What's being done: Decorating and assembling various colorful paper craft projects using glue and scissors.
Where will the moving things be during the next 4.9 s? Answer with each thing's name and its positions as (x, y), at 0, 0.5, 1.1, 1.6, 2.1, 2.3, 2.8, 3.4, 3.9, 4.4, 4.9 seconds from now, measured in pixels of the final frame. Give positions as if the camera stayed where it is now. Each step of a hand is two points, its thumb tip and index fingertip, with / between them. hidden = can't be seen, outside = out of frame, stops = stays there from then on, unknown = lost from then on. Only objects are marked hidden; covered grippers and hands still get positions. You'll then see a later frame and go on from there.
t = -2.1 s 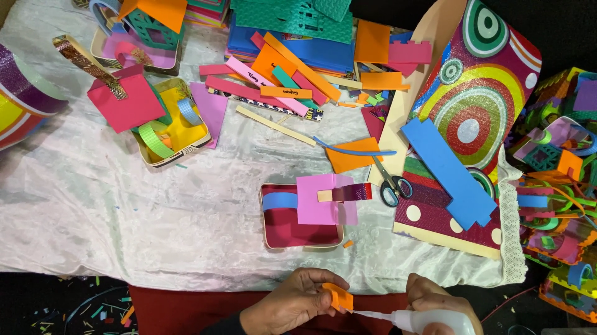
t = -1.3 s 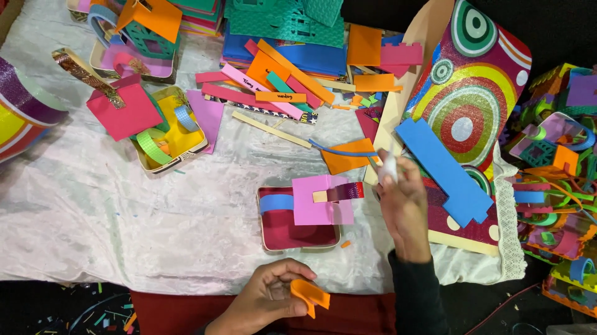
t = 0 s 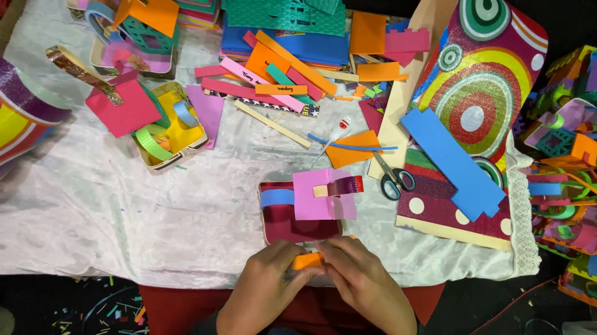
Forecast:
small orange foam arch strip: (308, 261) (310, 241) (310, 232) (297, 231) stops
left hand: (322, 273)/(309, 256) (303, 251)/(305, 233) (303, 238)/(308, 223) (292, 238)/(295, 226) (290, 240)/(291, 230) (289, 240)/(288, 230) (289, 242)/(295, 227) (287, 241)/(293, 229) (286, 238)/(292, 229) (281, 239)/(293, 229) (287, 243)/(292, 231)
right hand: (326, 264)/(316, 244) (321, 247)/(316, 227) (322, 241)/(313, 222) (312, 237)/(302, 219) (312, 238)/(301, 221) (309, 237)/(299, 220) (312, 236)/(298, 221) (313, 236)/(301, 220) stops

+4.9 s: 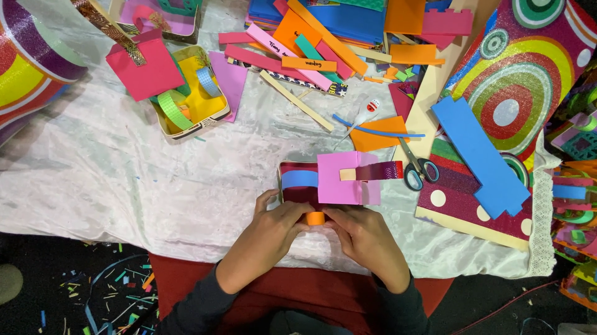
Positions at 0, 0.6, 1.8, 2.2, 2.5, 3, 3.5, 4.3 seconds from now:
left hand: (305, 226)/(311, 214) (307, 223)/(311, 214) (302, 221)/(307, 210) (302, 221)/(305, 212) (304, 222)/(306, 213) (293, 218)/(305, 215) (292, 222)/(306, 212) (308, 224)/(307, 216)
right hand: (334, 222)/(322, 207) (333, 221)/(323, 210) (330, 221)/(320, 206) (331, 222)/(319, 206) (331, 222)/(321, 209) (330, 222)/(321, 209) (322, 225)/(324, 215) (323, 226)/(324, 213)

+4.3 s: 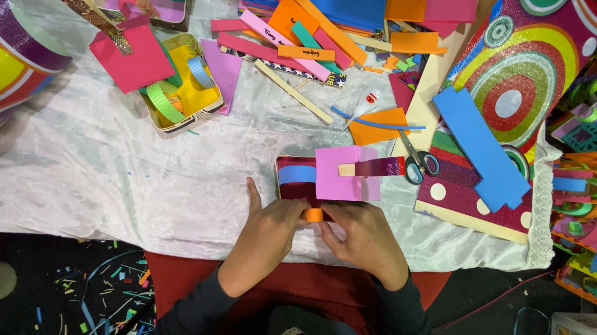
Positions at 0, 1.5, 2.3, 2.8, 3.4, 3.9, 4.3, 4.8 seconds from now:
small orange foam arch strip: (313, 215) (310, 216) (319, 188) (321, 173) (316, 166) stops
pink-roofed house craft on maroon tray: (323, 186) (323, 186) (330, 166) (331, 154) (328, 150) stops
left hand: (305, 221)/(305, 212) (292, 230)/(310, 195) (306, 212)/(308, 179) (308, 198)/(305, 170) (299, 185)/(269, 141) (299, 191)/(294, 172) (305, 191)/(295, 175) (306, 191)/(295, 174)
right hand: (321, 223)/(322, 209) (339, 233)/(336, 214) (343, 206)/(345, 195) (348, 187)/(363, 166) (344, 187)/(372, 142) (341, 182)/(364, 145) (336, 185)/(371, 147) (331, 190)/(368, 151)

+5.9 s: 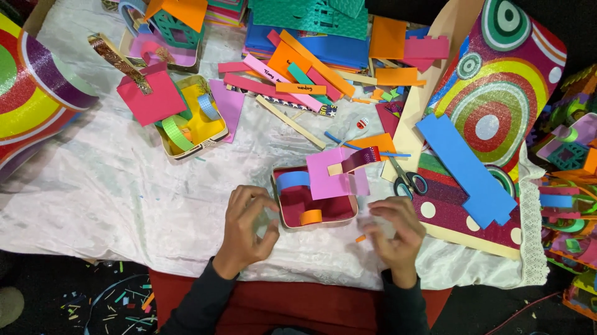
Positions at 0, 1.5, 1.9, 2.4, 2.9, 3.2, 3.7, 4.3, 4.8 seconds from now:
short orange labeled strip: (301, 88) (308, 88) (312, 94) (311, 94) (283, 138) stops
orange labeled foam square: (288, 61) (288, 61) (288, 61) (288, 61) (288, 61) (287, 67) (291, 75) (243, 44) (256, 51)
long orange foam strip: (317, 63) (317, 63) (317, 63) (317, 63) (317, 63) (319, 63) (341, 26) (305, 79) (305, 79)
light pink labeled strip: (281, 81) (281, 81) (281, 81) (281, 81) (289, 81) (287, 96) (278, 72) stops
left hand: (276, 221)/(277, 211) (301, 119)/(305, 93) (306, 102)/(305, 98) (304, 102)/(306, 102) (289, 101)/(294, 76) (288, 105)/(283, 95) (284, 91)/(268, 56) (245, 61)/(229, 49) (249, 66)/(225, 50)
right hand: (360, 228)/(368, 215) (356, 135)/(361, 116) (353, 140)/(368, 117) (407, 105)/(414, 95) (404, 101)/(399, 103) (354, 87)/(354, 75) (356, 80)/(358, 67) (359, 83)/(360, 72) (396, 64)/(398, 52)

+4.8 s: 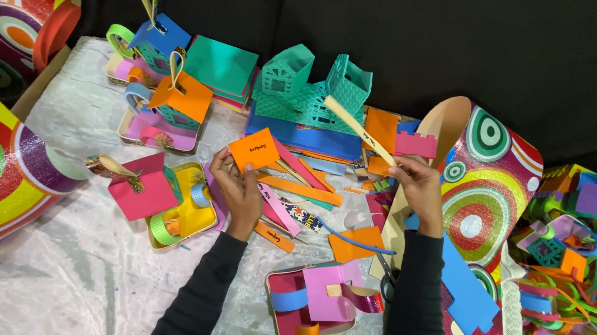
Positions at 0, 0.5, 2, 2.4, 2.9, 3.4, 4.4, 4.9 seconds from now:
orange labeled foam square: (255, 151) (243, 149) (236, 134) (248, 136) (331, 169) (332, 160) (327, 165) (327, 165)
long orange foam strip: (300, 189) (300, 189) (300, 189) (300, 189) (300, 189) (300, 189) (300, 189) (296, 176)
cream labeled strip: (360, 131) (284, 182) (284, 182) (284, 182) (284, 182) (284, 182) hidden hidden
light pink labeled strip: (279, 207) (279, 207) (279, 207) (279, 207) (279, 207) (279, 207) (286, 224) (292, 245)
left hand: (246, 166)/(224, 150) (241, 166)/(220, 157) (223, 158)/(223, 137) (230, 156)/(234, 138) (299, 190)/(311, 183) (237, 169)/(245, 154) (268, 204)/(272, 201) (289, 216)/(286, 204)
right hand: (387, 169)/(390, 158) (349, 180)/(348, 170) (333, 180)/(337, 180) (338, 171)/(343, 162) (340, 179)/(342, 175) (337, 172)/(344, 170) (342, 173)/(353, 163) (331, 195)/(332, 185)

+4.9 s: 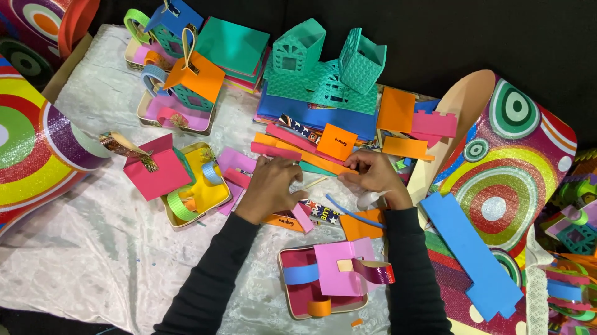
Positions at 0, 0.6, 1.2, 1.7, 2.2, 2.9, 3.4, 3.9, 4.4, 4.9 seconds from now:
white glue bottle: (368, 199) (368, 199) (368, 199) (368, 199) (368, 199) (372, 187) (373, 200) (363, 195) hidden hidden
orange labeled foam square: (337, 142) (337, 142) (337, 142) (337, 142) (337, 142) (337, 142) (379, 173) (371, 154) (364, 156) (364, 156)
thin cream strip: (312, 183) (310, 169) (312, 164) (326, 182) (322, 192) (333, 169) (349, 239) (371, 183) (391, 219) (390, 232)
left hand: (300, 195)/(298, 183) (305, 169)/(313, 164) (309, 177)/(313, 165) (315, 188)/(318, 179) (320, 182)/(333, 180) (315, 178)/(330, 177) (328, 247)/(329, 236) (349, 183)/(356, 173) (360, 212)/(376, 202) (360, 221)/(377, 212)
right hand: (343, 175)/(344, 165) (383, 145)/(382, 147) (346, 169)/(347, 168) (355, 168)/(345, 159) (356, 160)/(352, 154) (367, 195)/(373, 185) (365, 199)/(384, 180) (362, 203)/(384, 165) (355, 210)/(363, 171) (373, 214)/(398, 173)

